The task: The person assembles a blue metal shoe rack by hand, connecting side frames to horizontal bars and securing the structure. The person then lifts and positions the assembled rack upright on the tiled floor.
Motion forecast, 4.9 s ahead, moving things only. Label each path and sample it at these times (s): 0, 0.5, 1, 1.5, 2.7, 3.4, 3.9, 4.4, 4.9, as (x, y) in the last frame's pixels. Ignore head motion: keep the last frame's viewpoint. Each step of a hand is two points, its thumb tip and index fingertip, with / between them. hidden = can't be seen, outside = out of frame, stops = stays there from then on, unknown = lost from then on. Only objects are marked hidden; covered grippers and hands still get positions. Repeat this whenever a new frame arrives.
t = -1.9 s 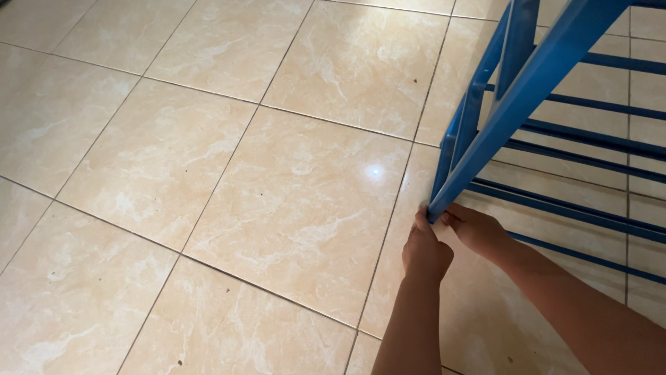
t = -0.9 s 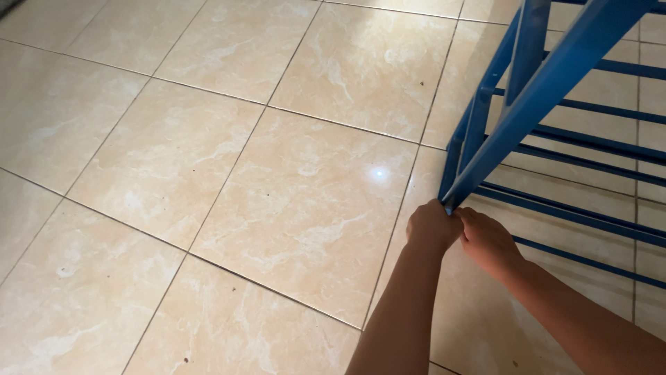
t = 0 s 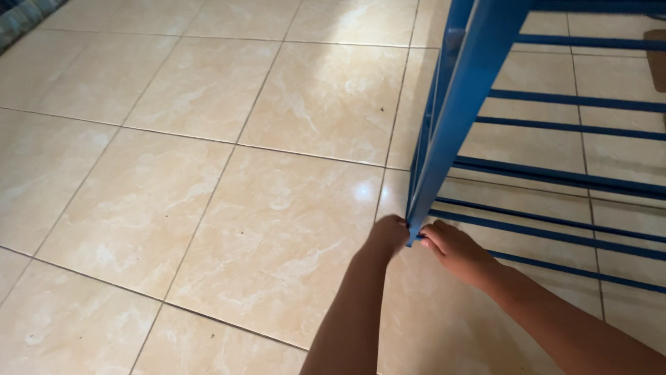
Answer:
blue shoe rack: (541, 175) (544, 176) (554, 189) (530, 192) (498, 154) (501, 150) (502, 157) (502, 152) (483, 150)
left hand: (406, 227)/(405, 226) (405, 198)/(397, 179) (455, 214)/(427, 186) (440, 196)/(403, 188) (442, 199)/(410, 181) (463, 234)/(431, 200) (463, 235)/(439, 203) (373, 194)/(385, 187) (402, 181)/(410, 197)
right hand: (423, 243)/(420, 234) (447, 207)/(427, 195) (441, 199)/(429, 195) (436, 215)/(429, 202) (438, 180)/(414, 179) (455, 200)/(458, 201) (452, 199)/(457, 205) (449, 200)/(455, 203) (436, 198)/(441, 198)

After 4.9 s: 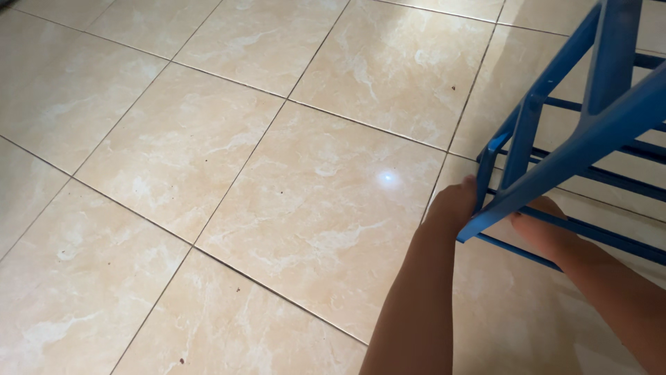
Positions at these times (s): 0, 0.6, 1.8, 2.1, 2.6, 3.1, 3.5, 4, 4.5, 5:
blue shoe rack: (583, 161) (605, 162) outside outside outside outside (661, 189) outside outside outside
left hand: (473, 179)/(475, 199) (465, 206)/(468, 188) outside outside outside outside outside outside outside outside
right hand: (503, 206)/(508, 206) (500, 208)/(504, 204) outside outside outside outside outside outside outside outside

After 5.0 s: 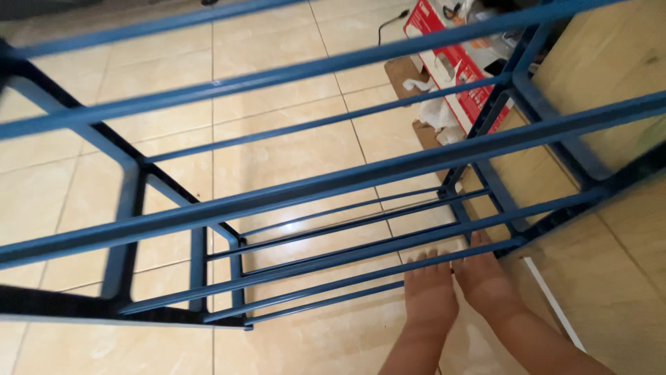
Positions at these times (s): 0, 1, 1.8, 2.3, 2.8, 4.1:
blue shoe rack: (349, 179) (341, 160) (336, 162) stops
left hand: (447, 281)/(444, 251) (429, 215)/(427, 200) (456, 196)/(449, 198) (460, 195)/(454, 195) stops
right hand: (468, 272)/(460, 248) (475, 213)/(482, 190) (480, 228)/(472, 200) (477, 236)/(466, 192) (464, 228)/(462, 196) (503, 222)/(509, 204)

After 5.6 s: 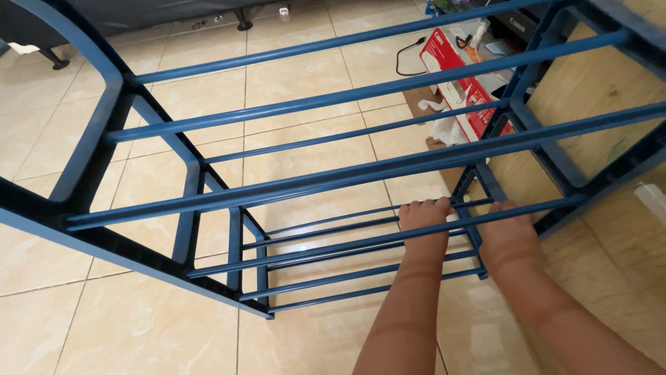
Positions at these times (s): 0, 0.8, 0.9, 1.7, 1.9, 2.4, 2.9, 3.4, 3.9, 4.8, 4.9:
blue shoe rack: (359, 175) (353, 175) (352, 175) (349, 164) (352, 152) (363, 176) (362, 169) (354, 176) (379, 157) (379, 157) (312, 243)
left hand: (450, 210)/(444, 212) (442, 209)/(441, 211) (443, 208)/(442, 211) (367, 219)/(360, 223) (341, 229)/(338, 230) (334, 237)/(334, 235) (273, 257)/(241, 239) (271, 256)/(234, 238) (282, 266)/(253, 241) (57, 243)/outside outside
right hand: (495, 230)/(498, 210) (493, 232)/(496, 206) (493, 231)/(496, 206) (489, 226)/(493, 212) (462, 220)/(468, 207) (351, 236)/(343, 234) (293, 248)/(289, 237) (278, 245)/(278, 243) (289, 254)/(270, 238) (350, 226)/(264, 185) (418, 137)/(347, 58)

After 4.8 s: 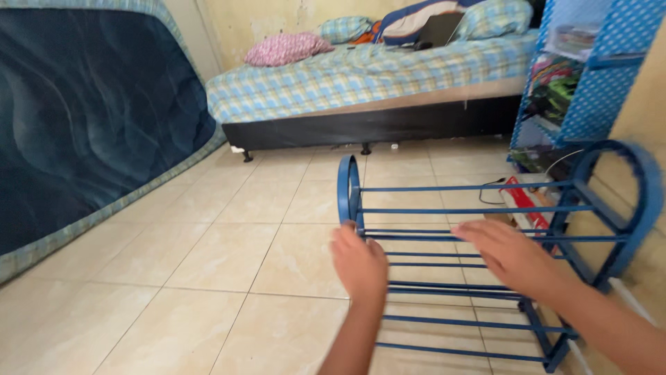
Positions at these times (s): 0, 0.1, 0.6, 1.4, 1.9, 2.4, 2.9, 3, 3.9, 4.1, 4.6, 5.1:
blue shoe rack: (479, 255) (471, 255) (470, 256) (459, 252) (431, 255) (428, 261) (428, 265) (430, 263) (429, 247) stops
left hand: (370, 244)/(353, 227) (354, 225)/(323, 207) (356, 223)/(337, 211) (356, 241)/(338, 221) (361, 250)/(349, 234) (363, 234)/(353, 231) (361, 242)/(353, 232) (364, 235)/(352, 231) (403, 206)/(393, 200) (396, 211)/(385, 207) (398, 223)/(393, 218) (423, 233)/(409, 237)
right hand: (484, 253)/(458, 234) (509, 229)/(486, 203) (639, 188)/(644, 157) (372, 221)/(370, 194) (350, 218)/(361, 206) (372, 244)/(370, 240) (370, 242)/(368, 243) (373, 238)/(370, 238) (379, 215)/(370, 213) (388, 217)/(381, 214) (391, 213)/(386, 211) (383, 214)/(385, 217)

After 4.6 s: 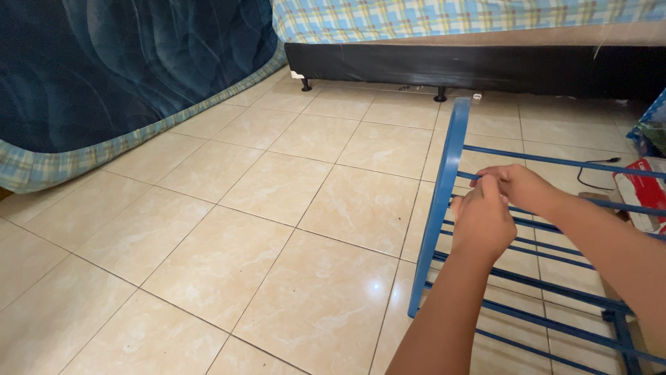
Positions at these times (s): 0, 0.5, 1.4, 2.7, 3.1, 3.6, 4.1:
blue shoe rack: (541, 242) (538, 239) (529, 237) (518, 224) (519, 222) (532, 222) (540, 226)
left hand: (503, 201)/(497, 193) (536, 222)/(510, 220) (453, 196)/(434, 180) (451, 169)/(449, 162) stops
right hand: (486, 183)/(476, 178) (479, 184)/(478, 186) (465, 181)/(464, 169) (467, 177)/(467, 181) (467, 175)/(464, 177) (473, 180)/(475, 183) (463, 180)/(466, 176)

